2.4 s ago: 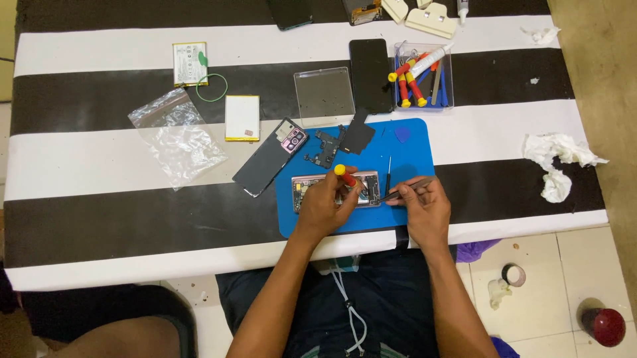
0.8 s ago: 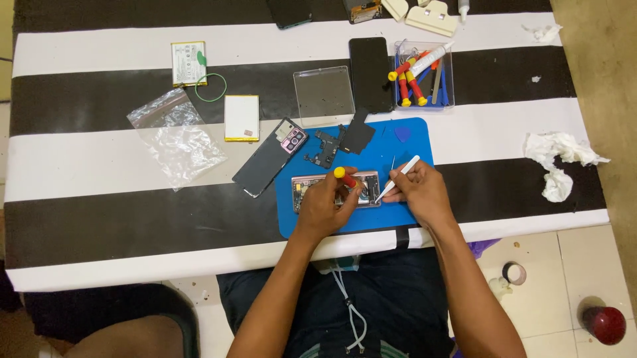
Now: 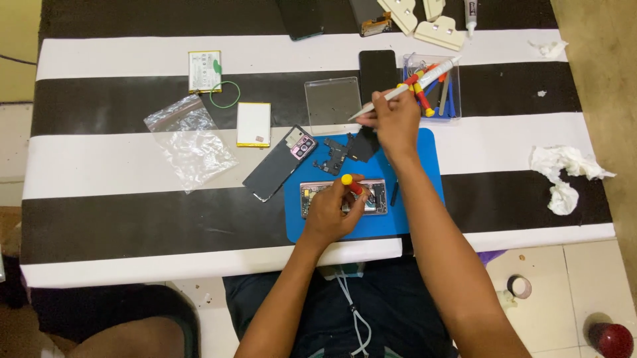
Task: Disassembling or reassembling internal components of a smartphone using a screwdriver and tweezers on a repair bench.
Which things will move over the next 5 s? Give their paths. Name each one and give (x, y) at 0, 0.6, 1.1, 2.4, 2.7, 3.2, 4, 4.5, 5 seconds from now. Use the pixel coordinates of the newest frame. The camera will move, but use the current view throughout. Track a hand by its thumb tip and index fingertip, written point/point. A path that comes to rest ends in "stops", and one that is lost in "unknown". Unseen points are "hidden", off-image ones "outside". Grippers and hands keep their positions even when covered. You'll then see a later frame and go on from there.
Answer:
metal tweezers: (379, 101) (378, 100) (376, 103) (417, 199) (428, 186) (419, 184) (417, 186) (419, 182) (419, 178)
right hand: (378, 94)/(379, 96) (374, 94)/(377, 94) (366, 104)/(369, 99) (405, 198)/(408, 198) (417, 186)/(426, 179) (408, 179)/(420, 180) (409, 181)/(412, 182) (411, 180)/(419, 178) (411, 177)/(419, 174)

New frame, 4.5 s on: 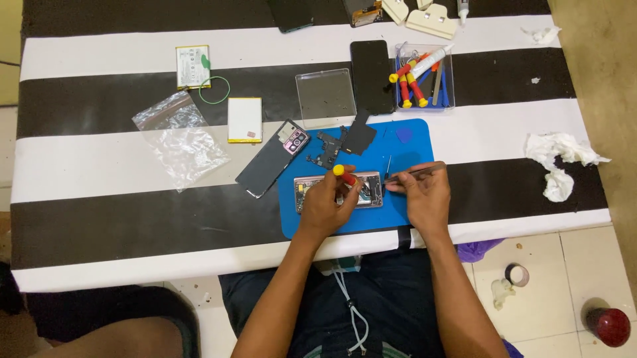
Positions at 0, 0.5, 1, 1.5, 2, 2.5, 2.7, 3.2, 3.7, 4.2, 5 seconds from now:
red and yellow screwdriver: (345, 177) (346, 177) (347, 176) (347, 177) (355, 161) (357, 160) (361, 161) (387, 164) (390, 170) (397, 166) (395, 166)
metal tweezers: (413, 174) (413, 170) (410, 165) (398, 158) (427, 171) (428, 169) (428, 169) hidden hidden hidden hidden
left hand: (355, 187)/(351, 169) (356, 188)/(351, 170) (356, 188)/(352, 169) (355, 188)/(352, 170) (369, 172)/(362, 162) (371, 174)/(363, 163) (373, 175)/(364, 164) (388, 181)/(383, 169) (381, 177)/(381, 172) (358, 174)/(363, 168) (354, 172)/(359, 168)
right hand: (404, 172)/(413, 169) (405, 169)/(413, 166) (399, 167)/(407, 163) (387, 167)/(392, 162) (416, 171)/(422, 167) (418, 168)/(423, 166) (416, 168)/(423, 166) (380, 172)/(397, 153) (385, 179)/(383, 155) (399, 162)/(403, 154) (396, 164)/(398, 156)

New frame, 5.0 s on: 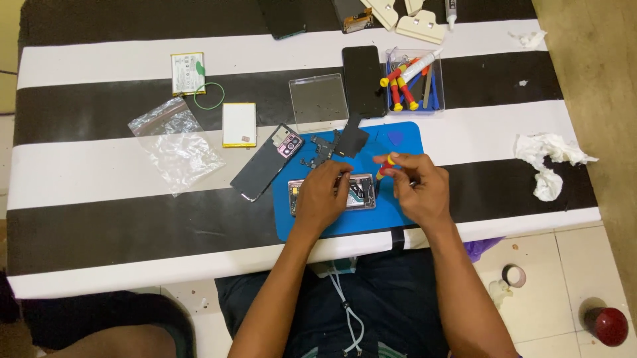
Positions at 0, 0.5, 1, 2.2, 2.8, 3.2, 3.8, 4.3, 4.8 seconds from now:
red and yellow screwdriver: (385, 167) (382, 168) (387, 166) (336, 168) (337, 168) (339, 169) (327, 163) (328, 163) (289, 171)
metal tweezers: hidden hidden hidden (415, 195) (408, 193) (408, 185) (370, 169) (356, 169) (339, 171)
left hand: (346, 174)/(351, 170) (346, 174)/(351, 171) (345, 174)/(351, 171) (343, 178)/(342, 168) (345, 179)/(342, 169) (346, 179)/(344, 169) (336, 174)/(335, 165) (336, 174)/(335, 166) (306, 169)/(303, 159)
right hand: (386, 165)/(388, 157) (384, 167)/(381, 158) (391, 165)/(394, 154) (407, 189)/(407, 191) (400, 184)/(400, 193) (404, 179)/(397, 186) (364, 170)/(365, 172) (358, 175)/(354, 174) (349, 180)/(345, 182)

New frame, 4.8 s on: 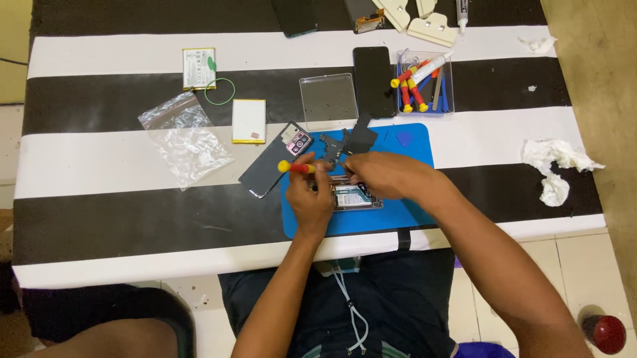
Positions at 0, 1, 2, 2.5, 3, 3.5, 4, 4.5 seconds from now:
red and yellow screwdriver: (300, 168) (294, 175) (322, 166) (326, 168) (330, 169) stops
metal tweezers: (348, 169) (348, 164) (417, 171) (409, 164) (406, 158) (397, 158) (400, 163) (391, 153)
left hand: (316, 166)/(313, 156) (311, 169)/(308, 160) (343, 171)/(336, 158) (343, 173)/(338, 160) (345, 172)/(341, 162) stops
right hand: (359, 179)/(354, 180) (353, 175)/(351, 175) (408, 170)/(409, 169) (398, 165)/(399, 164) (395, 158)/(394, 159) (388, 157)/(388, 162) (390, 164)/(390, 161) (381, 159)/(380, 161)

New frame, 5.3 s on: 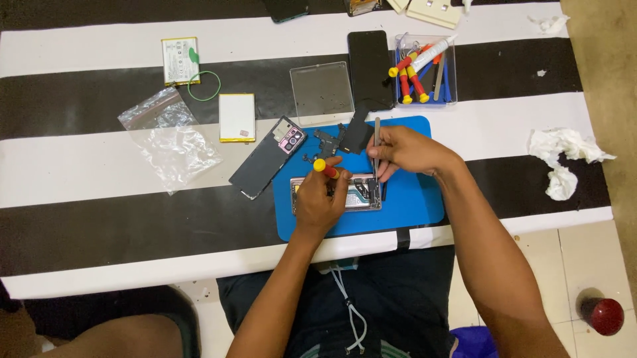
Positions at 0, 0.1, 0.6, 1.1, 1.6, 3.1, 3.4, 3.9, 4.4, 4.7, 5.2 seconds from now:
metal tweezers: (376, 148) (381, 146) (392, 150) (398, 153) (396, 153) (395, 151) (411, 150) (463, 142) (420, 203) (444, 219) (449, 189)
small black phone speaker module: (374, 191) (374, 191) (374, 191) (374, 191) (374, 191) (374, 191) (382, 185) (414, 160) (406, 174) stops
right hand: (368, 152)/(367, 154) (375, 153)/(371, 154) (385, 152)/(381, 152) (389, 154)/(385, 153) (388, 152)/(387, 157) (385, 151)/(385, 156) (405, 144)/(402, 151) (460, 132)/(456, 136) (404, 193)/(408, 192) (424, 214)/(426, 210) (431, 186)/(436, 183)

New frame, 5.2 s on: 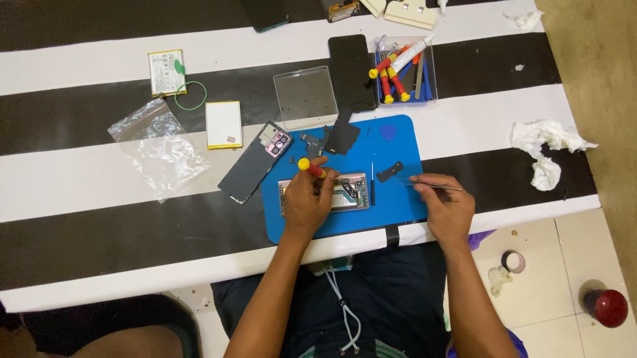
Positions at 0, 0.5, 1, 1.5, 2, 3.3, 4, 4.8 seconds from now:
metal tweezers: (433, 185) (424, 181) (428, 176) (388, 175) (379, 178) (401, 166) (371, 181) (388, 167)
small black phone speaker module: (390, 171) (390, 171) (391, 170) (346, 161) (344, 159) (348, 163) (347, 175) (346, 180)
left hand: (331, 172)/(324, 162) (332, 172)/(325, 161) (331, 172)/(327, 163) (338, 175)/(337, 177) (332, 170)/(334, 180) (331, 173)/(337, 175) (333, 174)/(337, 177) (332, 176)/(332, 181)
right hand: (416, 182)/(420, 180) (411, 178)/(414, 177) (417, 171)/(418, 174) (371, 169)/(374, 169) (365, 171)/(365, 172) (391, 154)/(385, 161) (362, 181)/(353, 179) (373, 166)/(379, 162)

